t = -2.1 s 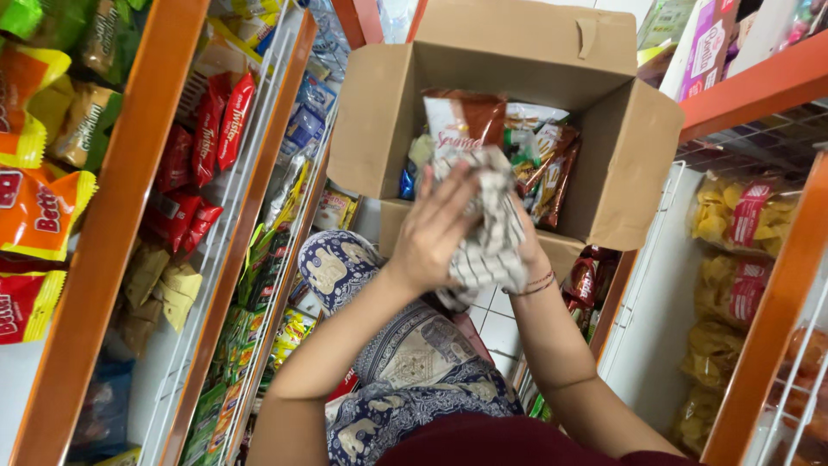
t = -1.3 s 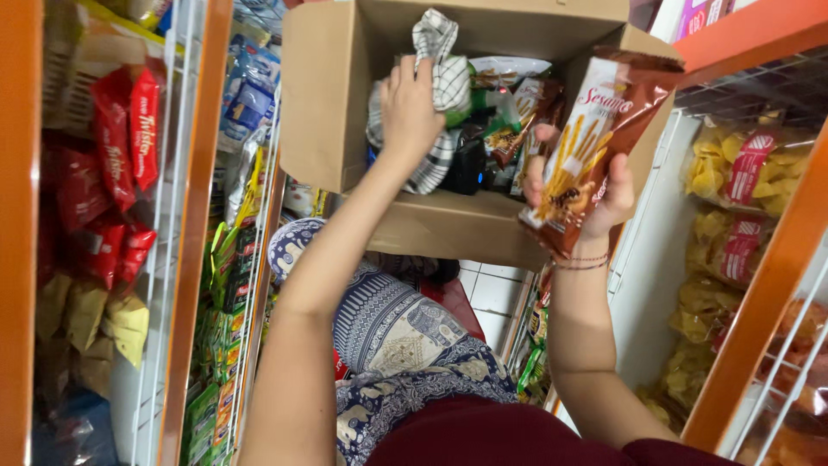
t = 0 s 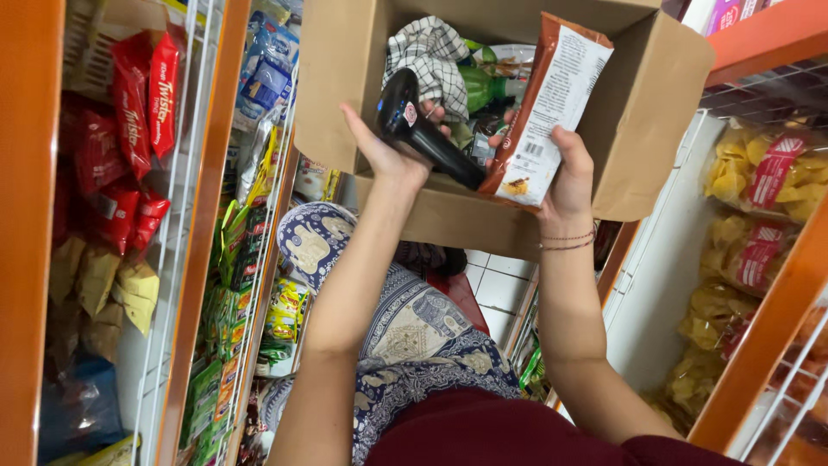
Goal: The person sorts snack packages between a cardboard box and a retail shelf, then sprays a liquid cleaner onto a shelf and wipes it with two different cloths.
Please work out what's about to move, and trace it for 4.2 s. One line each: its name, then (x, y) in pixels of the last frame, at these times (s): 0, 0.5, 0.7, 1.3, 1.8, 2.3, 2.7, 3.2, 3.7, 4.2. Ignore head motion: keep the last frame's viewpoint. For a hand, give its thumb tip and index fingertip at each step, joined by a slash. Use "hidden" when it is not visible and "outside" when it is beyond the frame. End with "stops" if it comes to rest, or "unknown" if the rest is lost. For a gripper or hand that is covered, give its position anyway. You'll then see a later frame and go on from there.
brown-and-white Sesame stick packet: (547, 110) (551, 102) (552, 85) (549, 85) (580, 81) (557, 86) (430, 53) (191, 235) outside outside
black barcode scanner: (420, 127) (439, 163) (487, 209) (488, 223) (469, 86) (494, 113) stops
left hand: (340, 110)/(416, 100) (456, 186)/(426, 112) (488, 257)/(460, 138) (498, 272)/(467, 143) (459, 125)/(457, 34) (489, 89)/(490, 39) (438, 116)/(388, 42) (266, 210)/(211, 177) (65, 451)/outside outside
right hand: (560, 132)/(524, 106) (548, 131)/(535, 91) (543, 121)/(531, 80) (541, 115)/(524, 74) (563, 110)/(576, 56) (566, 113)/(569, 60) (480, 112)/(500, 20) (322, 228)/(290, 153) (125, 360)/(68, 338) outside

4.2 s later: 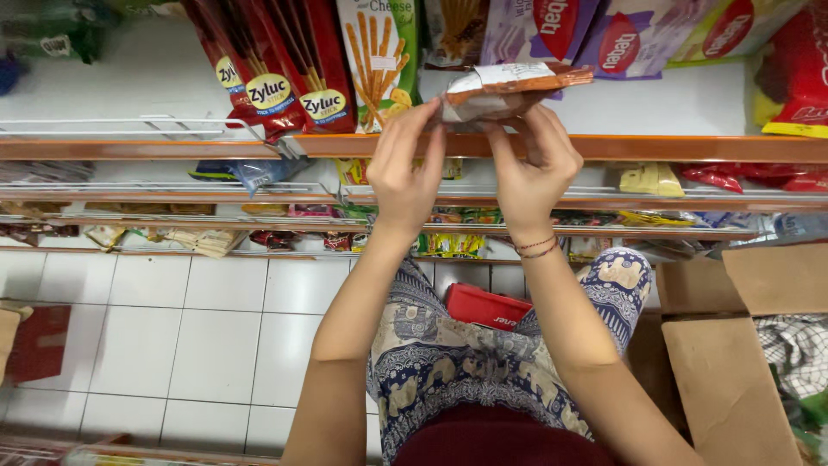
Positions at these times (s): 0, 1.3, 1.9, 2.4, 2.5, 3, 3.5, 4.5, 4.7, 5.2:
brown-and-white Sesame stick packet: (502, 96) (474, 41) (472, 45) (454, 38) stops
brown-and-white Sesame stick packet: outside outside outside outside outside outside (681, 422) (680, 440) (661, 427) (646, 398)
left hand: (436, 127)/(431, 104) (412, 113)/(380, 83) (414, 116)/(384, 85) (528, 171)/(535, 140) (578, 196)/(594, 172) (717, 355)/(753, 349) (634, 403)/(637, 405) (634, 461)/outside (684, 459)/(720, 427) (733, 408)/(727, 409)
right hand: (491, 125)/(514, 101) (484, 100)/(497, 73) (481, 102)/(496, 73) (555, 143)/(588, 117) (620, 174)/(661, 154) (736, 392)/(771, 397) (714, 464)/outside (667, 437)/(661, 425) (654, 446)/(664, 432) (593, 439)/(643, 415)

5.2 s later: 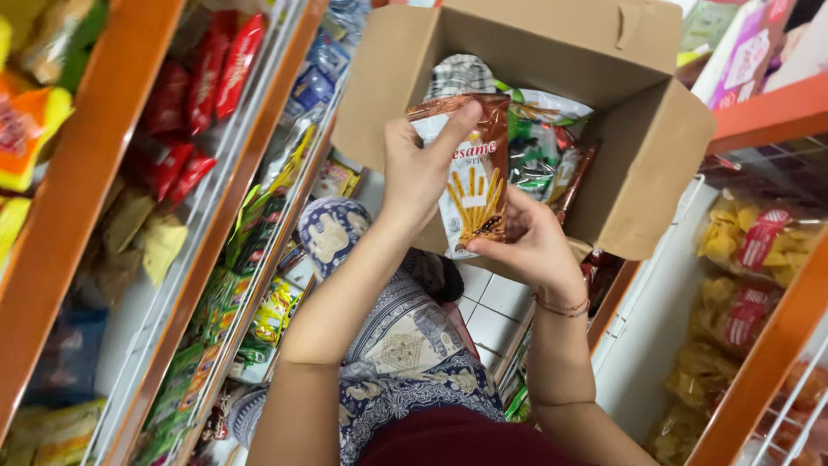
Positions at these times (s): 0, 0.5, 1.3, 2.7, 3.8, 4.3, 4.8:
brown-and-white Sesame stick packet: (468, 171) (416, 7) outside outside outside outside outside
left hand: (472, 114)/(478, 116) (400, 133)/(381, 62) (122, 174)/(66, 171) outside outside outside outside
right hand: (468, 248)/(472, 188) (422, 125)/(415, 74) (158, 136)/(133, 90) outside outside outside (8, 187)/outside

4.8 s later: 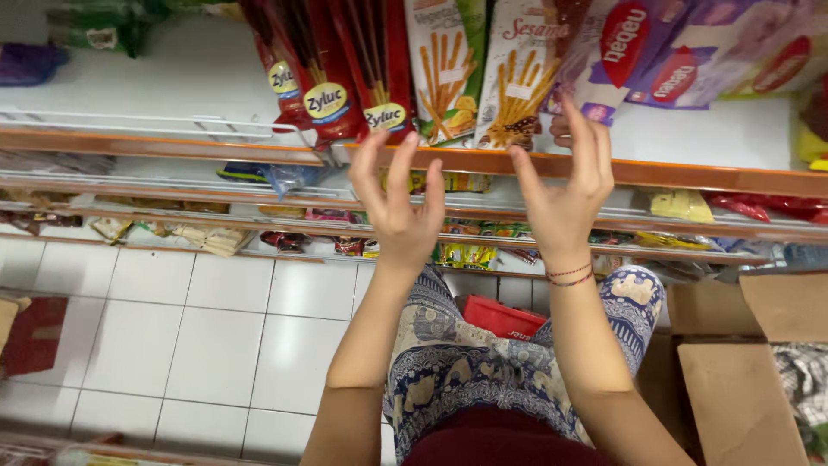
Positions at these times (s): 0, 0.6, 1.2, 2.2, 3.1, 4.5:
black-and-white checkered cloth: (802, 382) (802, 382) (802, 382) outside outside outside
green spray bottle: hidden hidden outside outside (688, 407) (808, 420)
left hand: (432, 162)/(410, 136) (668, 308)/(699, 293) (739, 444)/(781, 446) outside (634, 404)/(678, 417) (646, 403)/(649, 399)
right hand: (515, 146)/(563, 98) (734, 330)/(784, 327) outside outside outside/(600, 458) (604, 437)/(624, 435)

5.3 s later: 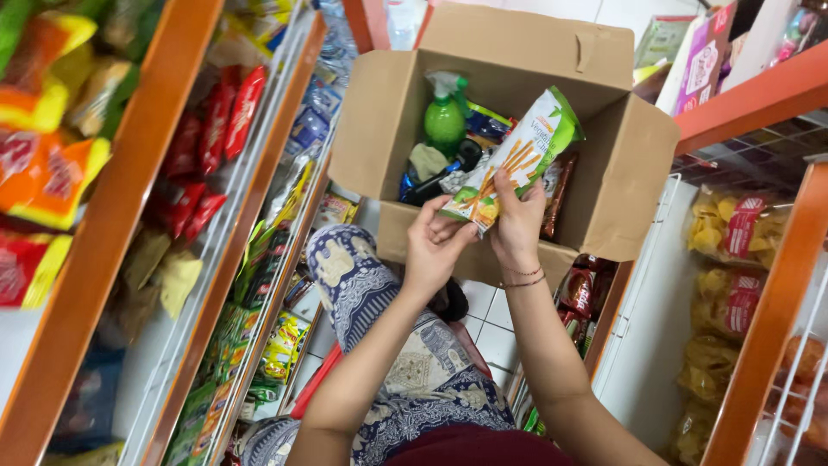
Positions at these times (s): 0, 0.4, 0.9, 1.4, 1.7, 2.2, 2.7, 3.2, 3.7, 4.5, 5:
green-and-white Vegetable and Cheese stick packet: (515, 162) (434, 161) (18, 413) outside outside hidden outside outside outside outside outside
left hand: (473, 228)/(458, 199) (435, 223)/(418, 191) (326, 214)/(271, 165) (142, 328)/(137, 326) outside outside outside outside outside outside outside
right hand: (501, 173)/(509, 159) (459, 152)/(467, 120) (341, 223)/(326, 182) (266, 339)/(245, 303) (184, 368)/(164, 335) outside outside outside outside outside outside

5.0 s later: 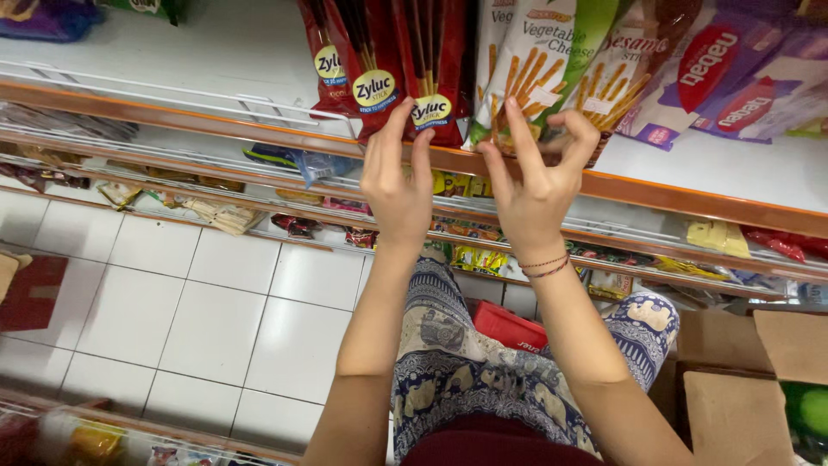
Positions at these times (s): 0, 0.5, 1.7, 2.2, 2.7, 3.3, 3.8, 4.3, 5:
green-and-white Vegetable and Cheese stick packet: (541, 62) (517, 56) (519, 61) (527, 64) (529, 64) (528, 82) (528, 82) (528, 82) hidden
dark red Zyluc stick packet: (367, 62) (365, 65) (364, 75) (376, 79) (385, 71) (377, 73) (377, 73) hidden hidden
dark red Zyluc stick packet: (325, 52) (325, 52) (317, 60) (305, 56) (305, 56) (305, 56) (305, 56) hidden hidden
left hand: (426, 132)/(407, 102) (420, 133)/(414, 110) (369, 119)/(349, 110) (373, 128)/(363, 115) (377, 132)/(369, 104) (402, 160)/(389, 127) (535, 228)/(547, 208) (693, 368)/(720, 354) outside
right hand: (487, 144)/(514, 101) (474, 140)/(496, 95) (484, 145)/(496, 103) (487, 148)/(499, 108) (485, 149)/(500, 113) (486, 156)/(493, 134) (563, 213)/(583, 197) (748, 408)/(790, 415) outside

